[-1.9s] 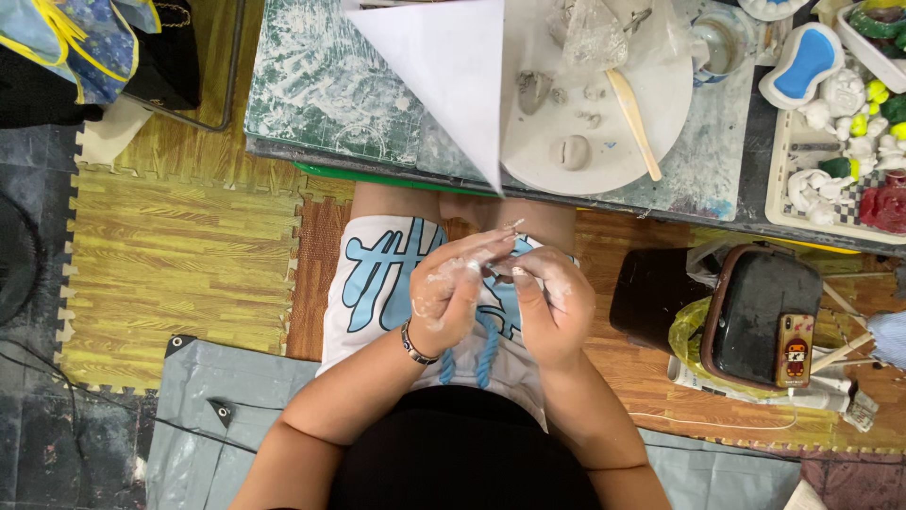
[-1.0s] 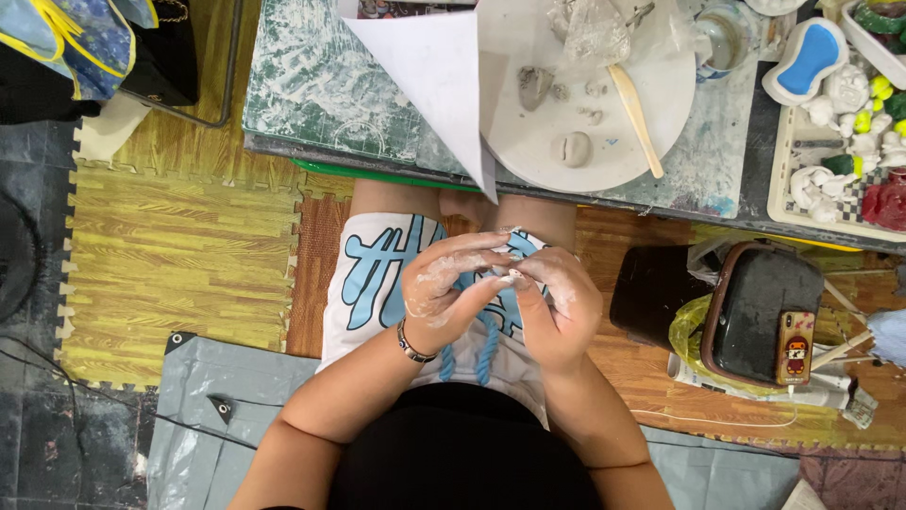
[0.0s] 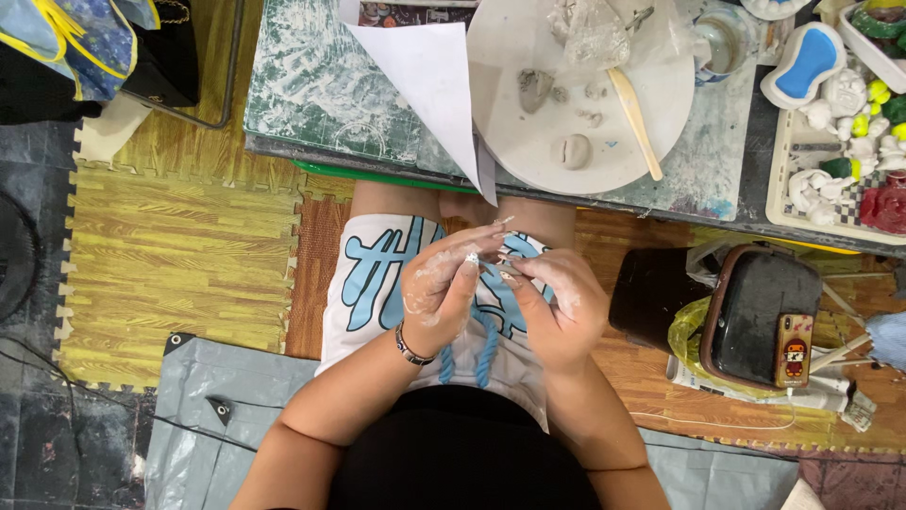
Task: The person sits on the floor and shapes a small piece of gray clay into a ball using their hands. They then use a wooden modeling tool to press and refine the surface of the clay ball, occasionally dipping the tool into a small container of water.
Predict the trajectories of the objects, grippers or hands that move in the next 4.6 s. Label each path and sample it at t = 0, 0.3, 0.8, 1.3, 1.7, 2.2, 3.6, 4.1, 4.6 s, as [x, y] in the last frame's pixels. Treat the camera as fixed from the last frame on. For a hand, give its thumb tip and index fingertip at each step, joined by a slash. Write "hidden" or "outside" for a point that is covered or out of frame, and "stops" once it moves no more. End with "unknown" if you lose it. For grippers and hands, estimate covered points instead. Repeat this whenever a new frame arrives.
gray clay ball: [572, 152] [572, 152] [572, 152] [572, 152] [582, 156] [566, 232] [512, 214] [473, 202] [459, 209]
small gray clay strip: [498, 261] [515, 266] [560, 236] [631, 174] [626, 166] [606, 213] [576, 154] [576, 132] [576, 132]
left hand: [473, 258]/[494, 246] [498, 269]/[506, 267] [537, 239]/[550, 247] [571, 183]/[578, 119] [572, 180]/[583, 129] [570, 262]/[567, 202] [531, 241]/[513, 189] [472, 215]/[479, 195] [433, 189]/[480, 182]
right hand: [506, 274]/[522, 265] [510, 282]/[527, 267] [564, 245]/[568, 235] [639, 189]/[632, 175] [626, 181]/[629, 167] [596, 245]/[614, 236] [569, 168]/[579, 155] [639, 157]/[683, 141] [653, 147]/[684, 129]

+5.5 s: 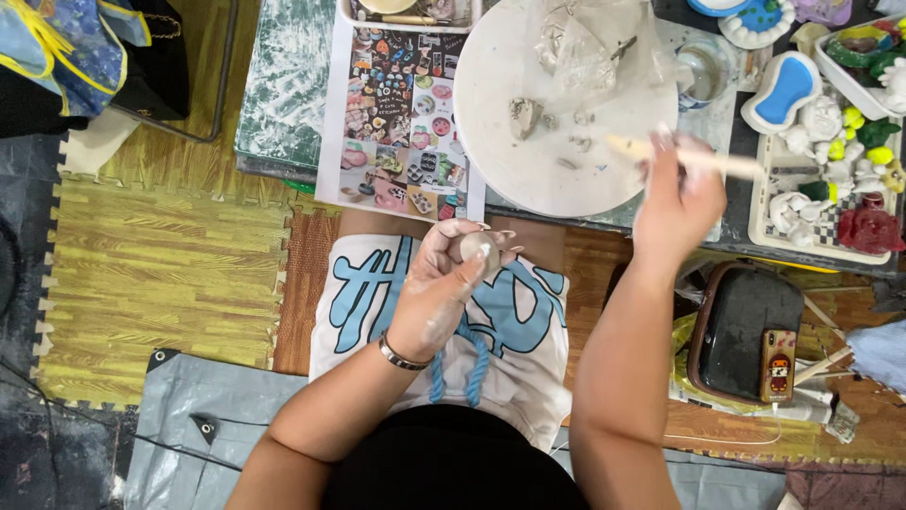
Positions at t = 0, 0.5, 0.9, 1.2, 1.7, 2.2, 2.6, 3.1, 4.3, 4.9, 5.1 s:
gray clay ball: [478, 254] [497, 267] [503, 281] [504, 283] [502, 283] [502, 284] [505, 283] [506, 283] [471, 261] [474, 255] [468, 252]
wooden modeling tool: [685, 157] [647, 294] [659, 353] [654, 354] [645, 353] [643, 352] [645, 350] [645, 349] [646, 174] [633, 140] [633, 140]
left hand: [480, 257]/[479, 225] [492, 277]/[508, 238] [491, 295]/[516, 252] [494, 295]/[519, 252] [496, 296]/[511, 254] [496, 298]/[511, 257] [498, 294]/[512, 256] [498, 294]/[513, 256] [456, 266]/[481, 231] [457, 259]/[478, 226] [456, 257]/[477, 226]
right hand: [662, 139]/[668, 132] [650, 292]/[645, 274] [643, 329]/[630, 319] [638, 332]/[618, 322] [624, 326]/[610, 321] [626, 321]/[604, 325] [629, 318]/[606, 325] [628, 318]/[605, 325] [631, 170]/[638, 149] [570, 176]/[576, 146] [564, 172]/[570, 148]

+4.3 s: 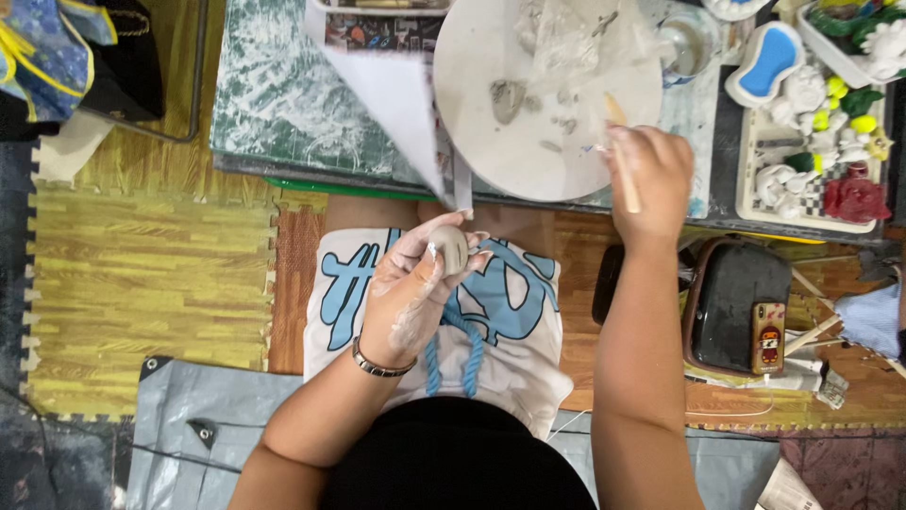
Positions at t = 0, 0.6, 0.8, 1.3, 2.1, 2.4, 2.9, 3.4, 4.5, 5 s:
gray clay ball: [449, 249] [452, 244] [446, 241] [441, 244] [376, 202] [362, 215] [391, 202] [385, 203] [471, 186] [474, 196]
wooden modeling tool: [621, 152] [603, 121] stops
small gray clay strip: [551, 146] [551, 147] [551, 147] [551, 147] hidden hidden hidden hidden [488, 97] [479, 118]
left hand: [433, 256]/[458, 219] [434, 249]/[455, 213] [433, 246]/[453, 214] [429, 245]/[451, 216] [364, 204]/[376, 183] [355, 214]/[364, 191] [383, 208]/[392, 181] [383, 208]/[386, 184] [472, 208]/[466, 165] [482, 219]/[464, 176]
right hand: [608, 149]/[613, 127] [548, 158]/[552, 128] [541, 154]/[545, 130] [547, 153]/[553, 136] outside outside outside outside [490, 178]/[502, 157] [490, 186]/[501, 162]

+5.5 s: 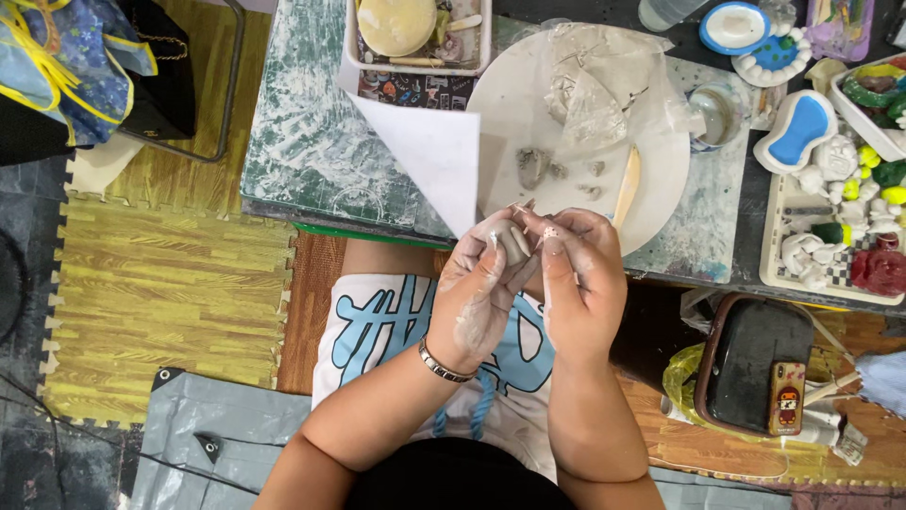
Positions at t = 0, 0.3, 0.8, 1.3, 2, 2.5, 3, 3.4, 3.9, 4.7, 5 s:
gray clay ball: [508, 242] [503, 250] [522, 272] [520, 284] [520, 289] [508, 282] [502, 277] [507, 285] [513, 290] [520, 292] [523, 292]
left hand: [492, 250]/[517, 213] [482, 253]/[507, 217] [504, 272]/[527, 247] [509, 286]/[525, 260] [514, 292]/[528, 265] [515, 294]/[513, 252] [506, 292]/[503, 251] [513, 301]/[510, 258] [523, 307]/[518, 261] [520, 303]/[525, 268] [520, 299]/[532, 269]
right hand: [545, 240]/[539, 222] [832, 260]/[758, 223] [585, 288]/[568, 245] [547, 302]/[537, 265] [543, 302]/[533, 268] [544, 313]/[531, 262] [527, 321]/[528, 276] [534, 309]/[528, 269] [538, 314]/[530, 268] [542, 326]/[540, 270] [534, 334]/[543, 276]

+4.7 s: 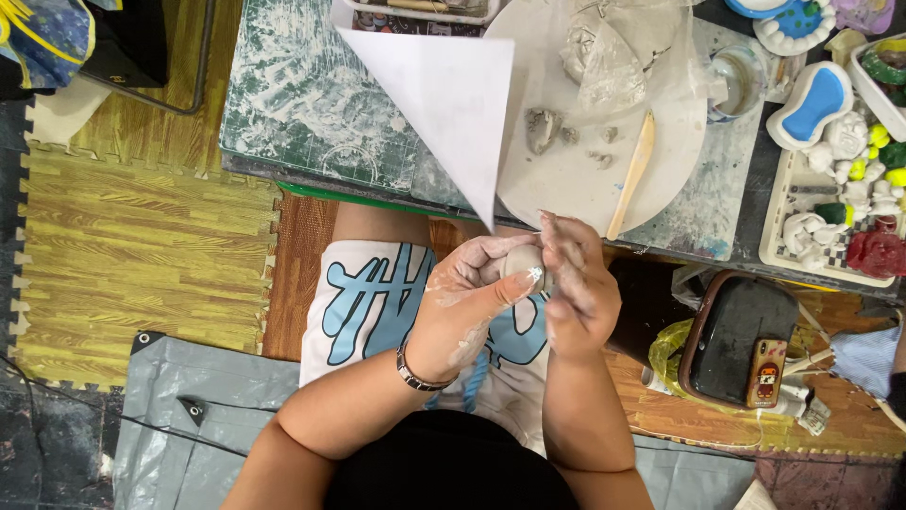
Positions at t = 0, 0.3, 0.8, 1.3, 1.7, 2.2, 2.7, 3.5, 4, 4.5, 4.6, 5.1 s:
gray clay ball: [524, 269] [528, 269] [520, 266] [513, 259] [513, 255] [514, 258] [496, 237] [483, 230] [465, 222] [471, 217] [472, 216] [485, 216]
wooden modeling tool: [631, 176] [631, 176] [631, 176] [631, 176] [631, 176] [631, 176] [631, 176] [712, 159] outside outside outside outside
left hand: [524, 280]/[529, 243] [524, 277]/[537, 244] [505, 267]/[526, 244] [492, 263]/[530, 239] [488, 256]/[525, 228] [487, 252]/[527, 238] [465, 226]/[519, 229] [458, 219]/[501, 215] [445, 212]/[480, 205] [453, 206]/[488, 205] [455, 205]/[490, 207] [465, 200]/[502, 204]
right hand: [547, 306]/[547, 247] [538, 315]/[550, 253] [590, 303]/[565, 240] [525, 327]/[523, 261] [524, 314]/[537, 237] [563, 298]/[565, 240] [608, 192]/[669, 178] [716, 171]/[730, 163] outside outside outside [765, 9]/[782, 8]

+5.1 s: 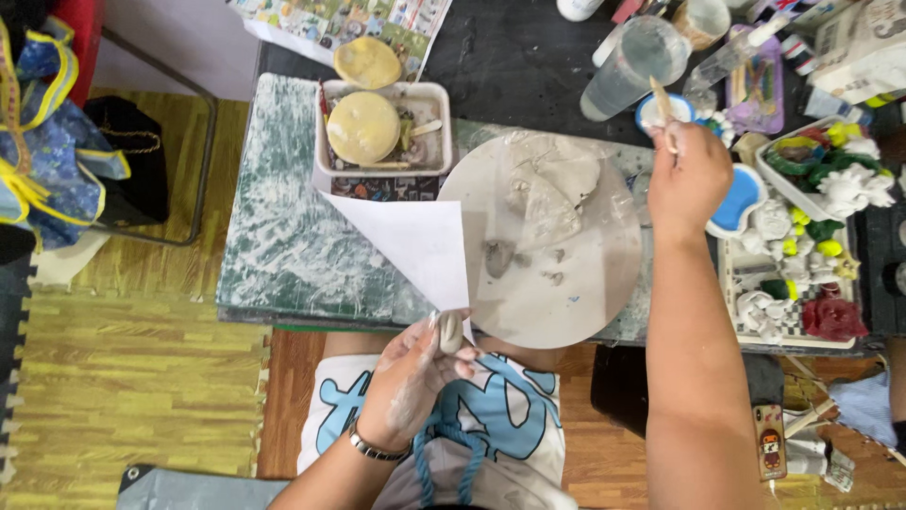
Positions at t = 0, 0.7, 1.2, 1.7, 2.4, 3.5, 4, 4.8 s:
gray clay ball: [450, 333] [436, 310] [439, 315] [440, 317] [442, 318] [447, 321] [449, 323] [459, 328]
wooden modeling tool: [664, 116] [522, 366] [511, 366] [517, 370] [531, 367] [520, 360] [524, 352] [529, 254]
left hand: [430, 322]/[465, 318] [410, 308]/[451, 296] [419, 312]/[454, 302] [419, 313]/[456, 301] [419, 313]/[451, 315] [425, 318]/[458, 312] [427, 319]/[460, 314] [455, 336]/[457, 306]
right hand: [660, 134]/[672, 133] [539, 412]/[554, 388] [548, 400]/[568, 385] [556, 410]/[571, 390] [556, 401]/[561, 391] [569, 384]/[588, 372] [577, 384]/[595, 367] [546, 287]/[556, 271]

